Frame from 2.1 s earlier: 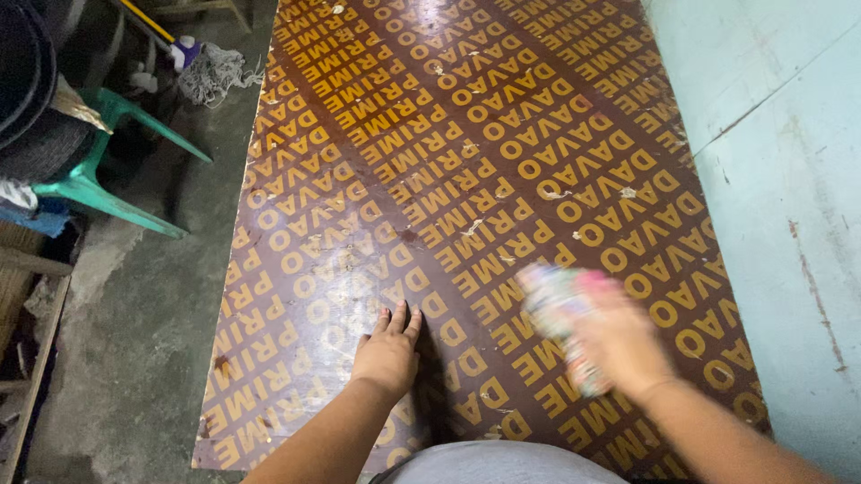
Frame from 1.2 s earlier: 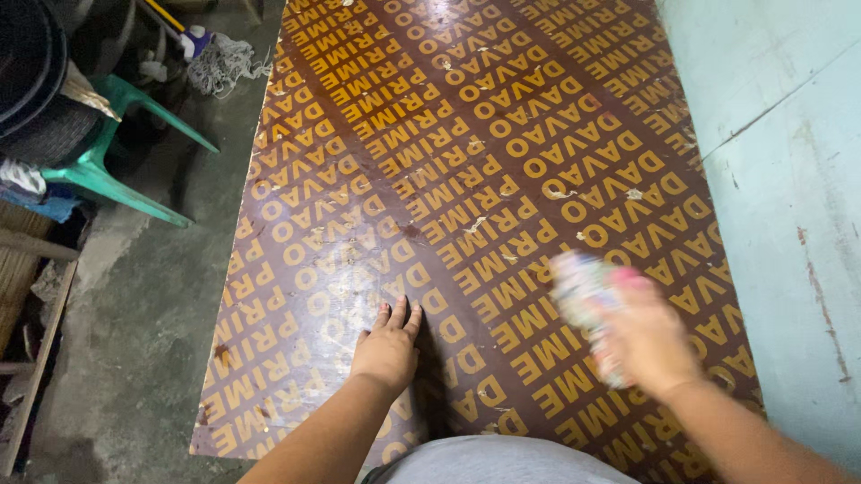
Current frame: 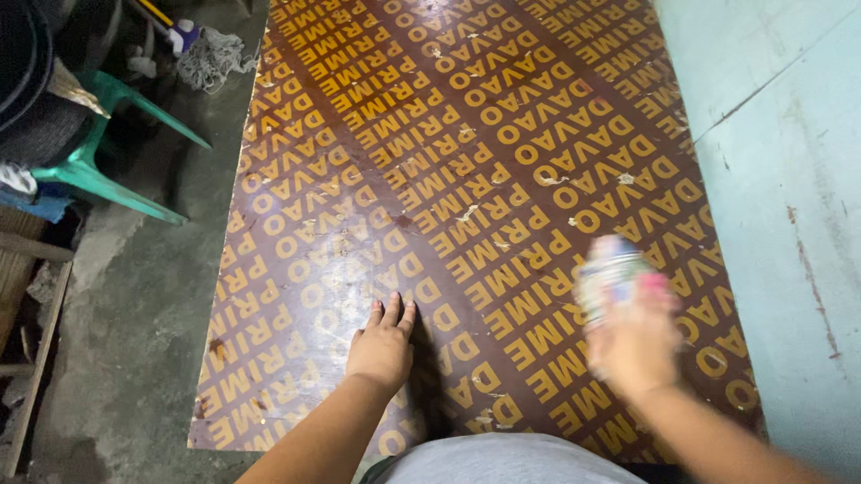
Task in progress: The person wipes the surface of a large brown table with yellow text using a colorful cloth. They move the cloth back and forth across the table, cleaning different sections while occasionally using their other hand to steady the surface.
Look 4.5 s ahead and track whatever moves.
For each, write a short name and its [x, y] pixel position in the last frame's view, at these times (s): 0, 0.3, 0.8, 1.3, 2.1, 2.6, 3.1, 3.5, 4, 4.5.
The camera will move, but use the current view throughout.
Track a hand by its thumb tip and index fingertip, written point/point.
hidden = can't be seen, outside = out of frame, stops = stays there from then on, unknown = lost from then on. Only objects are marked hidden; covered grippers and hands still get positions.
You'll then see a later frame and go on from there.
colorful patterned cloth: [622, 290] [537, 339] [552, 282] [629, 266] [479, 267] [364, 193] [538, 184] [370, 162] [564, 158] [356, 151]
left hand: [406, 349]/[410, 304] [407, 352]/[409, 305] [407, 356]/[412, 306] [406, 355]/[412, 307] [514, 312]/[521, 265] [393, 202]/[383, 175] [561, 219]/[568, 184] [399, 176]/[393, 147] [544, 181]/[583, 152] [376, 151]/[371, 134]
right hand: [601, 330]/[615, 299] [557, 371]/[524, 338] [556, 322]/[551, 283] [622, 288]/[609, 250] [584, 254]/[611, 217] [589, 253]/[614, 214] [582, 257]/[607, 221] [574, 265]/[608, 225] stops

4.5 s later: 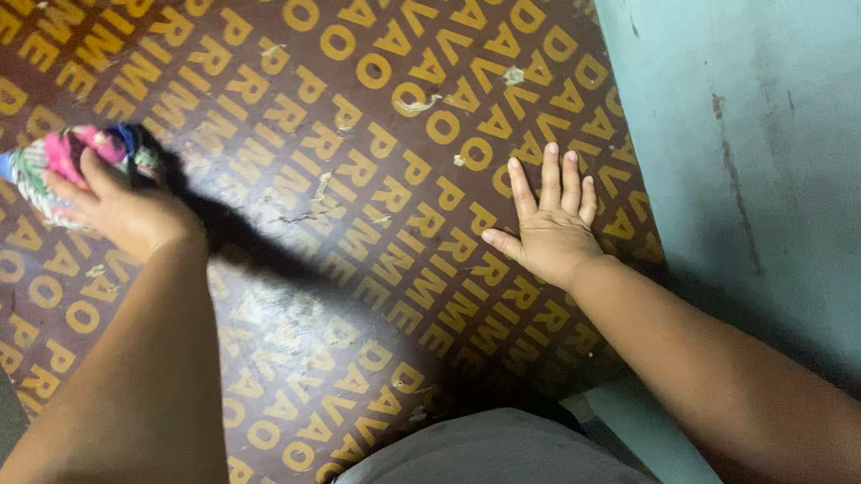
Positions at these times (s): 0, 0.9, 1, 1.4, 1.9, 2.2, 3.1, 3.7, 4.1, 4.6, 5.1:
colorful patterned cloth: [78, 169] [157, 162] [137, 200] [368, 207] [183, 283] [385, 251] [319, 266] [201, 321] [355, 244] [190, 279] [349, 244]
left hand: [118, 152]/[86, 124] [219, 201]/[184, 157] [189, 235]/[165, 187] [376, 256]/[397, 208] [226, 330]/[210, 271] [387, 305]/[423, 256] [356, 305]/[359, 255] [269, 340]/[219, 301] [395, 295]/[393, 245] [254, 304]/[218, 264] [390, 272]/[372, 232]
right hand: [485, 233]/[516, 159] [483, 235]/[511, 161] [483, 231]/[510, 157] [480, 231]/[507, 155] [482, 231]/[510, 155] [480, 232]/[511, 155] [477, 229]/[506, 153] [478, 229]/[504, 154] [476, 228]/[504, 152] [475, 227]/[504, 151] [465, 225]/[490, 150]

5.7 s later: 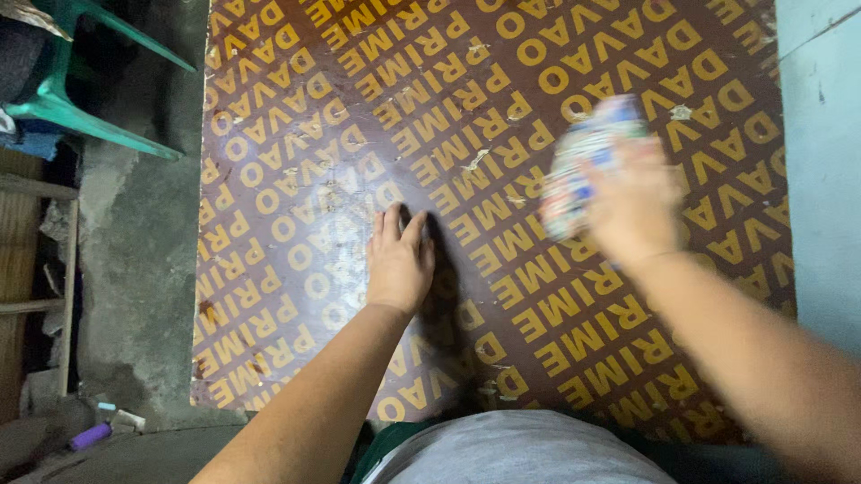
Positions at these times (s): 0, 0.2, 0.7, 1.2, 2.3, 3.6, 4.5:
colorful patterned cloth: [603, 161] [739, 162] [493, 265] [600, 212] [545, 278] [741, 185] [761, 225]
left hand: [428, 243]/[423, 209] [425, 261]/[420, 215] [428, 267]/[423, 219] [427, 272]/[425, 223] [458, 295]/[483, 252] [464, 293]/[487, 249] [464, 302]/[488, 252]
right hand: [601, 202]/[587, 169] [700, 188]/[713, 152] [497, 303]/[474, 267] [560, 248]/[576, 210] [514, 328]/[519, 288] [705, 214]/[722, 162] [714, 248]/[742, 197]

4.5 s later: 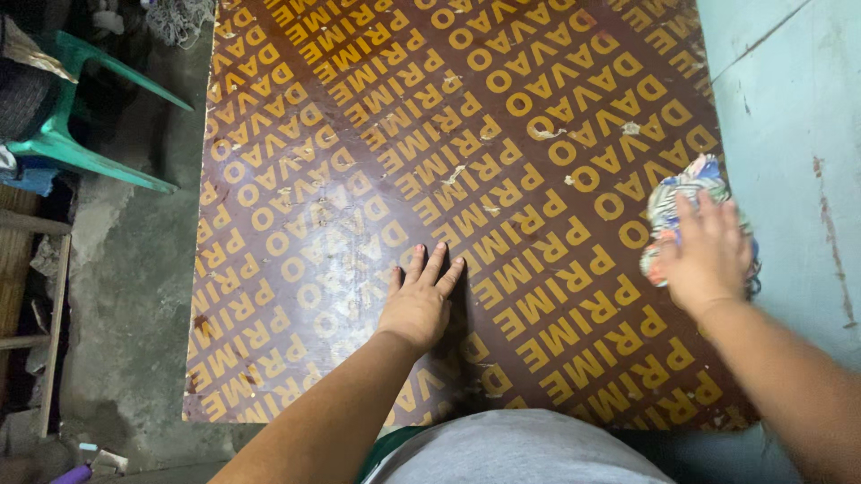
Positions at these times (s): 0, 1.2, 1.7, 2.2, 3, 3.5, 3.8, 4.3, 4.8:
colorful patterned cloth: [697, 221] [520, 305] [668, 234] [504, 273] [437, 301] [614, 226] [442, 310] [668, 234] [509, 280]
left hand: [440, 306]/[459, 259] [441, 291]/[453, 254] [405, 286]/[403, 247] [367, 286]/[337, 248] [379, 327]/[331, 256] stops
right hand: [662, 244]/[678, 198] [524, 351]/[498, 305] [631, 254]/[658, 219] [515, 316]/[498, 284] [455, 342]/[428, 315] [584, 251]/[612, 218] [455, 348]/[434, 322] [633, 249]/[655, 212] [522, 322]/[501, 296]

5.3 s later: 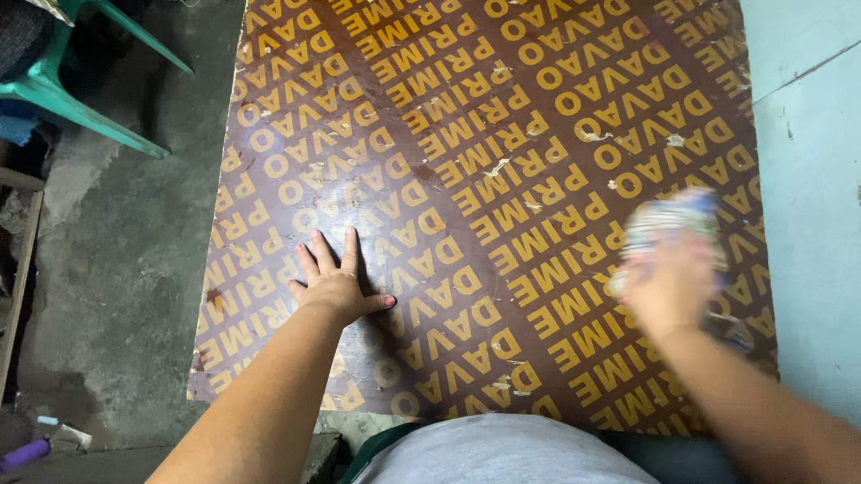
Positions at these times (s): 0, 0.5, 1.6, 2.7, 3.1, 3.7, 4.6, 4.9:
colorful patterned cloth: [670, 245] [594, 260] [721, 260] [652, 286] [512, 293] [573, 254] [590, 255] [511, 286]
left hand: [396, 308]/[350, 228] [395, 310]/[350, 231] [400, 308]/[354, 232] [388, 321]/[353, 226] [387, 325]/[355, 231] [391, 319]/[352, 240] [384, 345]/[355, 258] [384, 344]/[354, 259]
right hand: [633, 267]/[659, 233] [596, 313]/[588, 283] [685, 281]/[707, 243] [612, 310]/[627, 293] [510, 333]/[495, 299] [549, 288]/[557, 264] [564, 291]/[584, 259] [516, 330]/[496, 301]

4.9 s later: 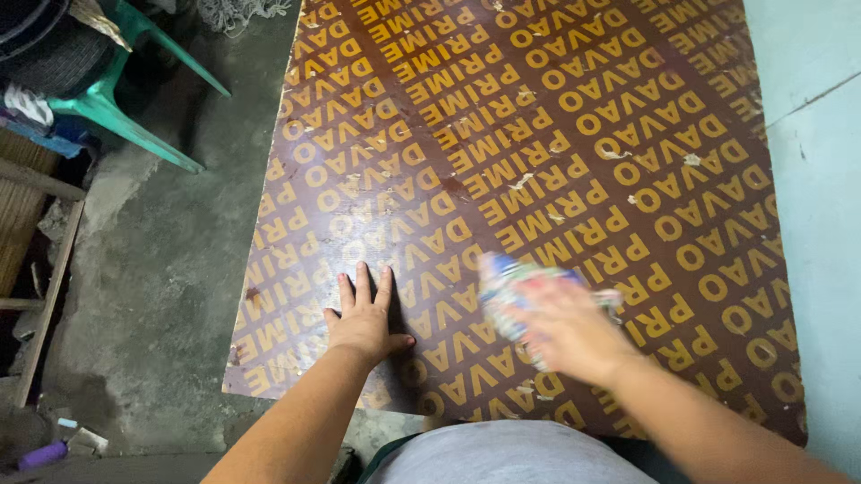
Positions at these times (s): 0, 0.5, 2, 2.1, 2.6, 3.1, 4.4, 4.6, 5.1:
colorful patterned cloth: [535, 298] [691, 280] [363, 261] [420, 254] [429, 287] [490, 259] [392, 244] [411, 244] [432, 266]
left hand: [412, 351]/[386, 267] [413, 346]/[386, 266] [285, 311]/[271, 237] [278, 318]/[269, 235] [275, 323]/[271, 235] [279, 315]/[273, 241] [284, 312]/[269, 247] [280, 315]/[265, 249] [266, 297]/[281, 257]
right hand: [541, 342]/[521, 313] [653, 292]/[682, 267] [361, 295]/[349, 269] [408, 296]/[408, 274] [400, 318]/[415, 303] [465, 293]/[476, 269] [374, 279]/[380, 252] [400, 281]/[397, 256] [399, 291]/[408, 285]

